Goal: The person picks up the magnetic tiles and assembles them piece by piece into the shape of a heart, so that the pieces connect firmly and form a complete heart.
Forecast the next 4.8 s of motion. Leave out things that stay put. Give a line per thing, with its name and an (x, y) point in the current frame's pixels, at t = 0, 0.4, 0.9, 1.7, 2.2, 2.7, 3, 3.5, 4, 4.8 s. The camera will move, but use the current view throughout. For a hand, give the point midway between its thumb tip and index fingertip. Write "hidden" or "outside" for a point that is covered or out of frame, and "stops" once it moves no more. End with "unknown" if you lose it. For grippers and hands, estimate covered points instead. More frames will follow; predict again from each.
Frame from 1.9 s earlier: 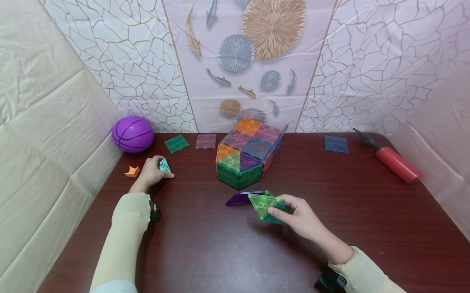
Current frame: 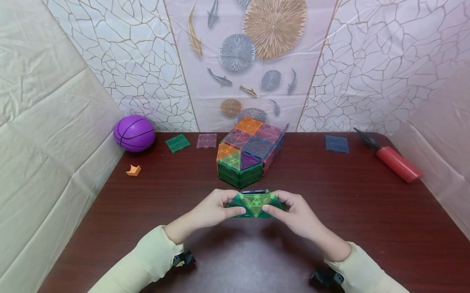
dark green triangle tile: (239, 206) (242, 216) (242, 220) stops
light and dark green joined triangle tiles: (263, 205) (262, 215) (263, 220) (265, 222) stops
blue square tile: (337, 144) (337, 144) (337, 144) (337, 144) (337, 144) (335, 142) (336, 142) (324, 154) (314, 168) (313, 168)
left hand: (252, 208) (255, 218) (256, 223) stops
right hand: (266, 203) (266, 216) (266, 222) (282, 192) (320, 149) (333, 146) (332, 147) (326, 159) (319, 171) (316, 163)

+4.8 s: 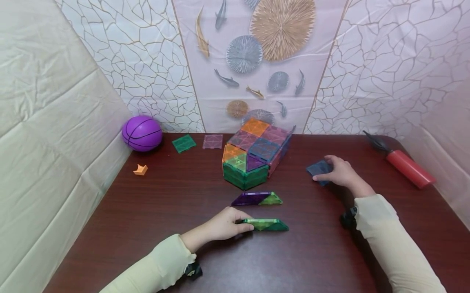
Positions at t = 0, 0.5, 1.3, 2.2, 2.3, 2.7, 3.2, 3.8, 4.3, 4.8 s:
blue square tile: (320, 172) (320, 171) (298, 197) (289, 211) (290, 210) (289, 214) stops
left hand: (260, 227) (260, 227) (260, 226) (260, 227) (260, 228) (262, 230) (255, 204) (253, 198) (256, 198) (258, 198)
right hand: (323, 166) (322, 167) (300, 193) (290, 208) (291, 207) (290, 211) stops

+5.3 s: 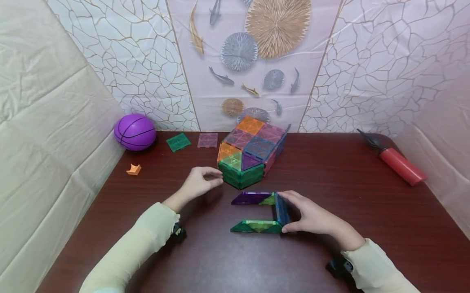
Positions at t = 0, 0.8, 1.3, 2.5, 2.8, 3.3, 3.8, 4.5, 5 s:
pink square tile: (208, 141) (208, 140) (208, 148) (201, 169) (201, 177) (236, 194) (262, 205) stops
left hand: (228, 177) (217, 147) (214, 155) (206, 169) (205, 177) (237, 194) (263, 204) (262, 206) (229, 163)

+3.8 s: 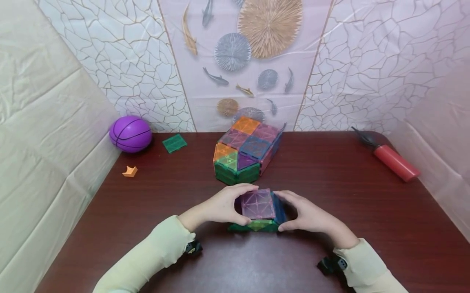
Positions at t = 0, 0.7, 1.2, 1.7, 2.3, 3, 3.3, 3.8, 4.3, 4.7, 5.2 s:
green square tile: (175, 143) (175, 143) (175, 143) (175, 142) (178, 148) (188, 169) (190, 169) (191, 179) (213, 198) (229, 207) (232, 209)
left hand: (258, 203) (258, 205) (225, 163) (188, 145) (187, 154) (194, 166) (197, 166) (199, 176) (221, 194) (236, 203) (241, 206)

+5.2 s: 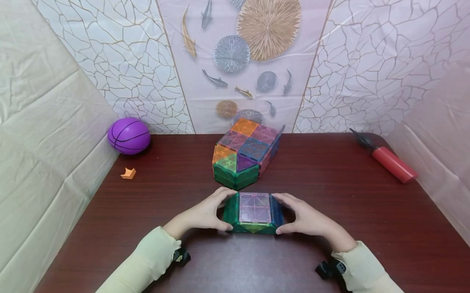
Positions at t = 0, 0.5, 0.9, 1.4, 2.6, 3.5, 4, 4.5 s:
purple and lime trapezoid of tiles: hidden hidden hidden hidden (257, 197) (259, 199) (272, 191) (287, 174)
pink square tile: (256, 208) (256, 208) (255, 207) (256, 207) (261, 220) (264, 220) (279, 210) (293, 192)
green square tile: (231, 211) (232, 210) (233, 209) (232, 210) (236, 212) (238, 210) (253, 203) (270, 188)
left hand: (240, 208) (244, 207) (244, 207) (243, 207) (249, 203) (240, 206) (258, 203) (277, 190)

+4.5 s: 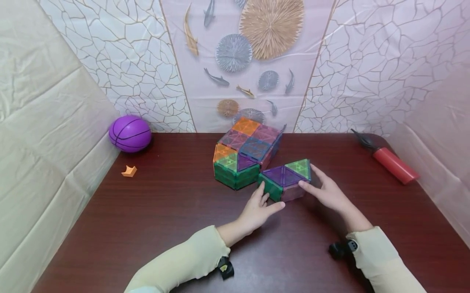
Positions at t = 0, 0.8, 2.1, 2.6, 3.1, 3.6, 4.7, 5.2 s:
purple and lime trapezoid of tiles: (287, 173) (288, 160) (281, 151) (280, 153) (278, 162) (261, 185) (251, 190) (250, 189)
pink square tile: (294, 192) (296, 176) hidden hidden (289, 175) (261, 205) (244, 210) (245, 210)
green square tile: (270, 187) (275, 177) (275, 173) (276, 172) (267, 181) (239, 193) (225, 187) (225, 185)
right hand: (308, 172) (307, 156) (295, 136) (284, 133) (288, 142) (288, 175) (295, 140) (286, 146)

